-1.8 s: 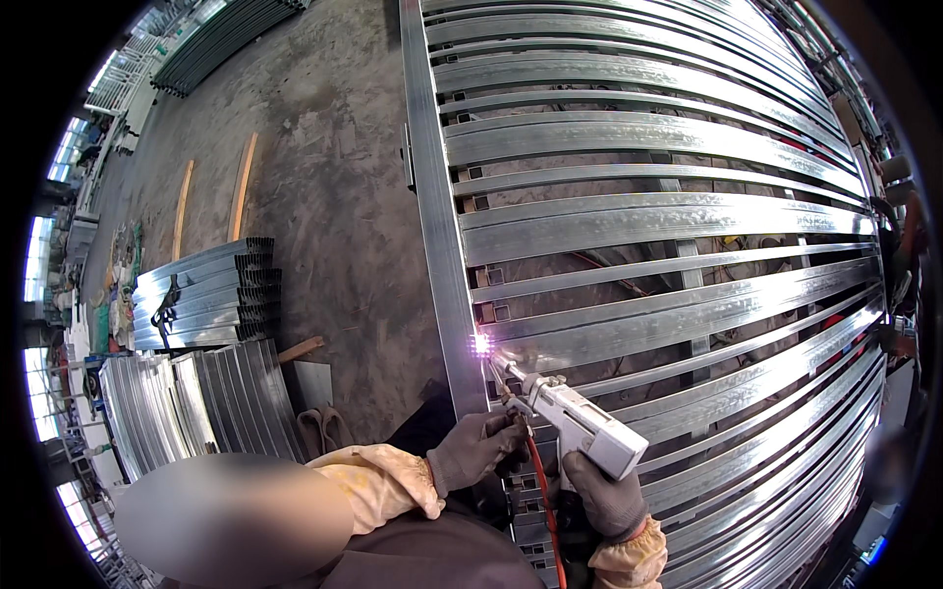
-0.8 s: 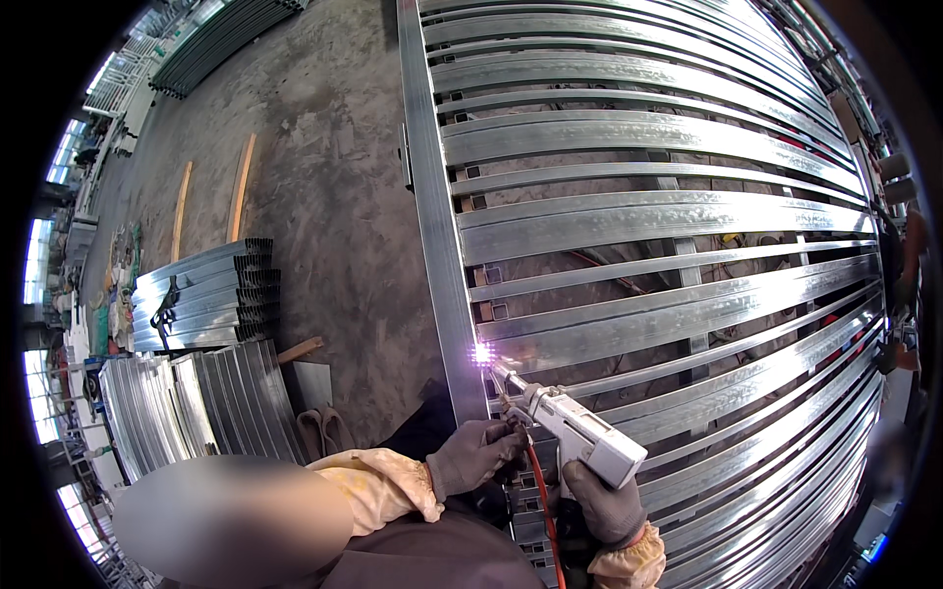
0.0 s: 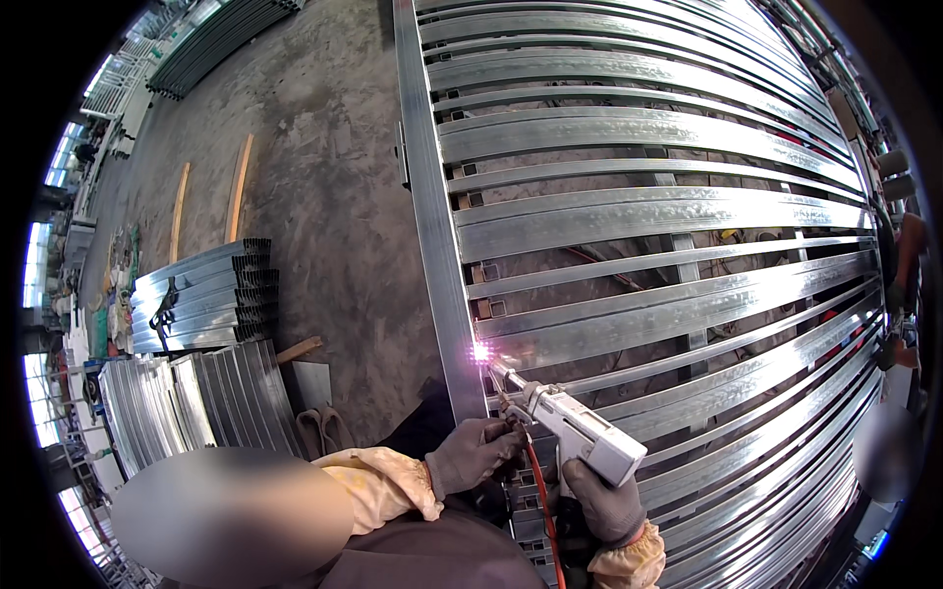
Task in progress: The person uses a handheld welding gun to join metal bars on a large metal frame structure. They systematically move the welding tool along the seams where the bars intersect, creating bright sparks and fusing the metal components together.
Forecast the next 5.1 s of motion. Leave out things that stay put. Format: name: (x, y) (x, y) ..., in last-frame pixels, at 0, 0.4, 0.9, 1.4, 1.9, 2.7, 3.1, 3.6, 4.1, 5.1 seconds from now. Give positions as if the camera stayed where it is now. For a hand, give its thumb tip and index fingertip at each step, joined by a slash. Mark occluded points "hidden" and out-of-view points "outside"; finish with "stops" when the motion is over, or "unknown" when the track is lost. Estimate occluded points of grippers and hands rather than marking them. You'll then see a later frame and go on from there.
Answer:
white handheld welding gun: (582, 431) (583, 435) (582, 443) (581, 450) (582, 453) (602, 432) (585, 397) (581, 395) (581, 398) (583, 404)
left hand: (517, 437)/(521, 444) (518, 441)/(522, 447) (519, 446)/(524, 454) (518, 458)/(520, 467) (519, 460)/(523, 469) (531, 439)/(532, 449) (517, 408)/(521, 421) (517, 406)/(523, 413) (517, 409)/(522, 417) (521, 417)/(526, 420)
right hand: (568, 469)/(566, 437) (569, 472)/(566, 442) (568, 481)/(564, 455) (569, 489)/(563, 465) (569, 491)/(565, 467) (589, 474)/(585, 440) (573, 437)/(571, 408) (570, 437)/(568, 410) (570, 438)/(567, 413) (576, 441)/(569, 423)

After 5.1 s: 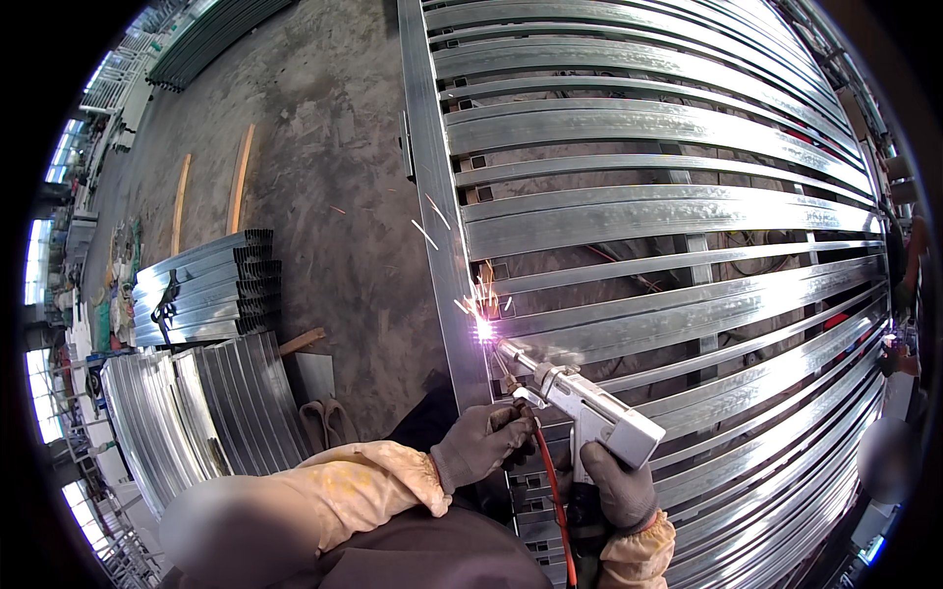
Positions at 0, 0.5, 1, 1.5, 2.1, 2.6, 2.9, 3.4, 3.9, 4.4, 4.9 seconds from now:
white handheld welding gun: (594, 411) (596, 415) (594, 418) (595, 421) (597, 426) (595, 430) (596, 433) stops
left hand: (529, 423)/(535, 425) (530, 425)/(534, 435) (530, 430)/(534, 437) (530, 434)/(533, 438) (531, 436)/(531, 446) (530, 439)/(529, 449) (535, 441)/(531, 453) stops
right hand: (586, 450)/(579, 430) (583, 458)/(581, 429) (583, 460)/(581, 430) (582, 462)/(578, 433) (591, 463)/(579, 448) (586, 470)/(581, 443) (586, 474)/(580, 446) (585, 474)/(579, 446) (586, 475)/(580, 452) stops

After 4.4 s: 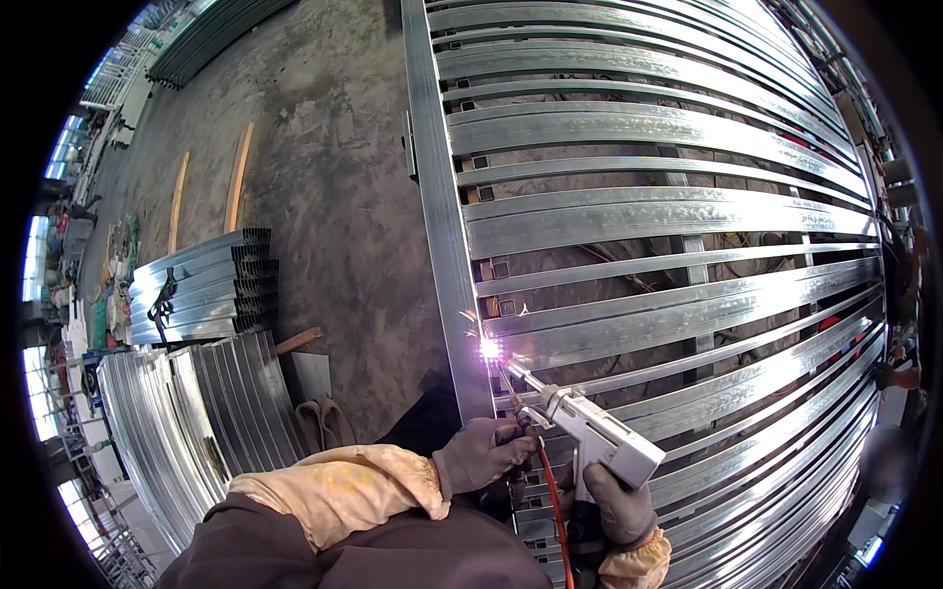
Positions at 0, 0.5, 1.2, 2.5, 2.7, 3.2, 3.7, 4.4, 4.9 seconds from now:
white handheld welding gun: (597, 433) (596, 433) (596, 433) (592, 402) (591, 402) (591, 407) stops
left hand: (535, 443)/(533, 450) (537, 441)/(534, 452) (536, 441)/(533, 451) (526, 409)/(532, 420) (525, 411)/(530, 420) (527, 414)/(531, 423) stops
right hand: (588, 471)/(580, 450) (589, 473)/(580, 452) (587, 472)/(579, 452) (580, 445)/(578, 417) (577, 446)/(575, 419) (579, 448)/(579, 419) (578, 449)/(576, 420) (579, 454)/(572, 426) (573, 455)/(569, 430)

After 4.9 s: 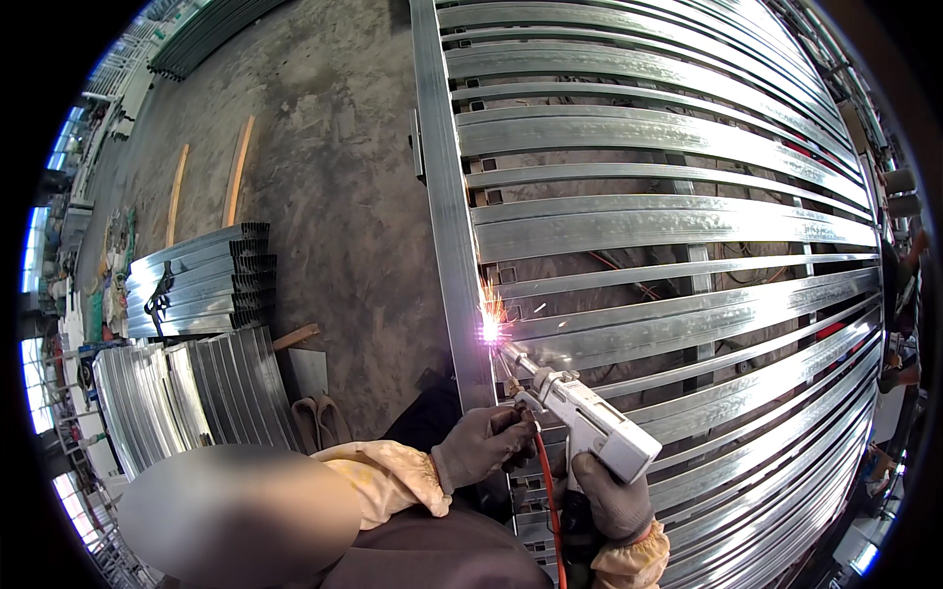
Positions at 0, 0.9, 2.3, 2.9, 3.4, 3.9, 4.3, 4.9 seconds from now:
white handheld welding gun: (592, 421) (590, 423) (593, 448) (592, 449) (592, 450) (591, 450) (593, 449) (604, 446)
left hand: (531, 424)/(534, 434) (530, 426)/(534, 434) (531, 446)/(531, 459) (531, 449)/(530, 462) (532, 449)/(529, 462) (533, 449)/(529, 462) (533, 447)/(530, 459) (535, 451)/(538, 456)
right hand: (576, 463)/(572, 437) (576, 463)/(573, 435) (574, 486)/(567, 467) (573, 488)/(565, 473) (573, 488)/(563, 473) (572, 489)/(562, 479) (573, 486)/(563, 477) (587, 489)/(581, 459)

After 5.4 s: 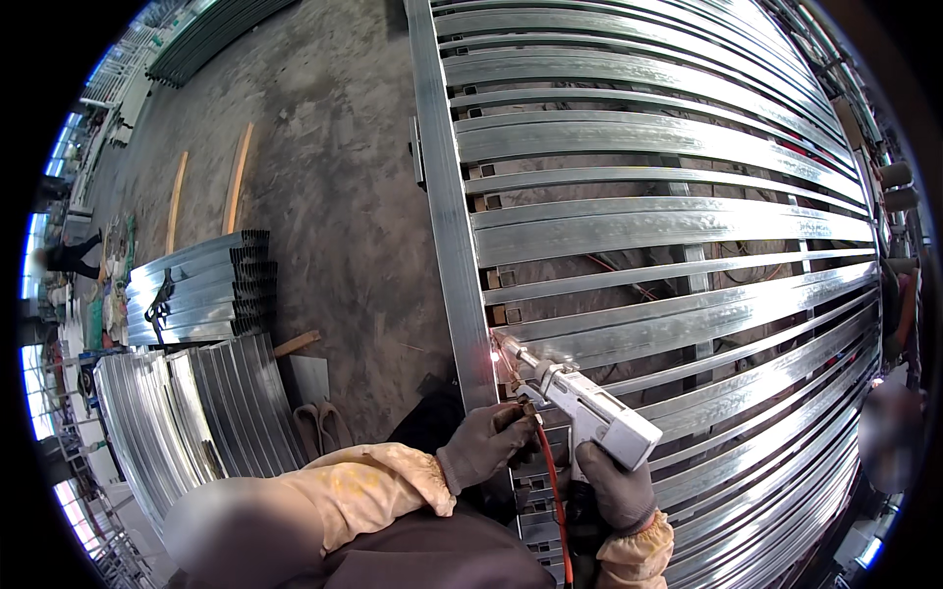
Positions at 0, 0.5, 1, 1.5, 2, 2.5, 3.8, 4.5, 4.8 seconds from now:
left hand: (532, 420)/(536, 429) (530, 421)/(532, 425) (531, 425)/(533, 428) (533, 430)/(536, 435) (536, 435)/(541, 438) (435, 337)/(437, 320) (439, 272)/(444, 259) (437, 272)/(438, 260) (437, 271)/(435, 258)

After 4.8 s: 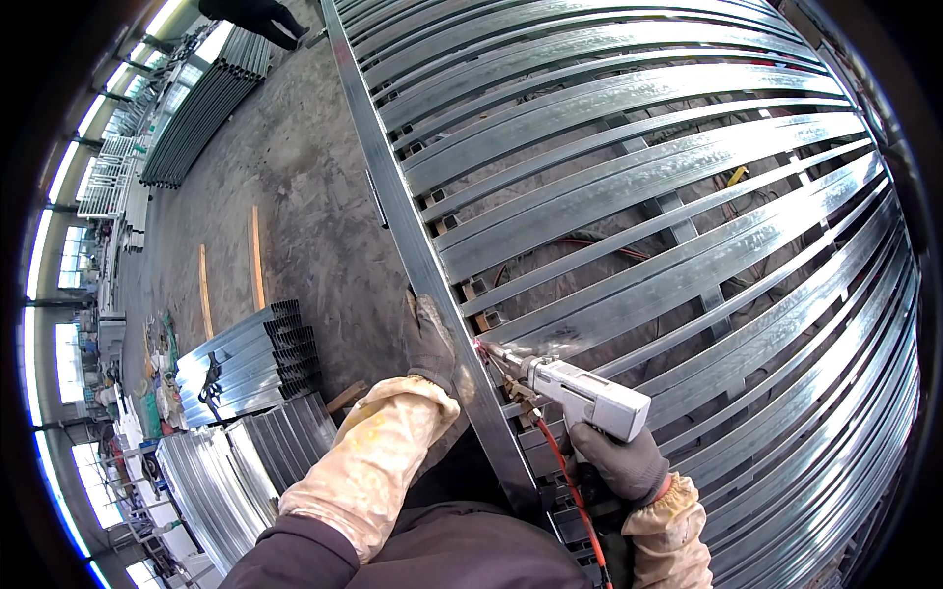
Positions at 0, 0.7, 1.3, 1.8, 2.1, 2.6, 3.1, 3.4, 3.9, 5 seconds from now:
white handheld welding gun: (584, 396) (684, 376) hidden hidden hidden hidden hidden (760, 453) (622, 389) (594, 385)
left hand: (422, 297)/(422, 286) (436, 298)/(423, 286) (445, 299)/(423, 288) (446, 297)/(433, 289) (464, 319)/(459, 314) (459, 300)/(446, 292) (453, 292)/(444, 291) (439, 288)/(433, 289) (429, 298)/(425, 302) (433, 299)/(434, 298)
right hand: (577, 431)/(568, 412) (682, 436)/(667, 410) unknown

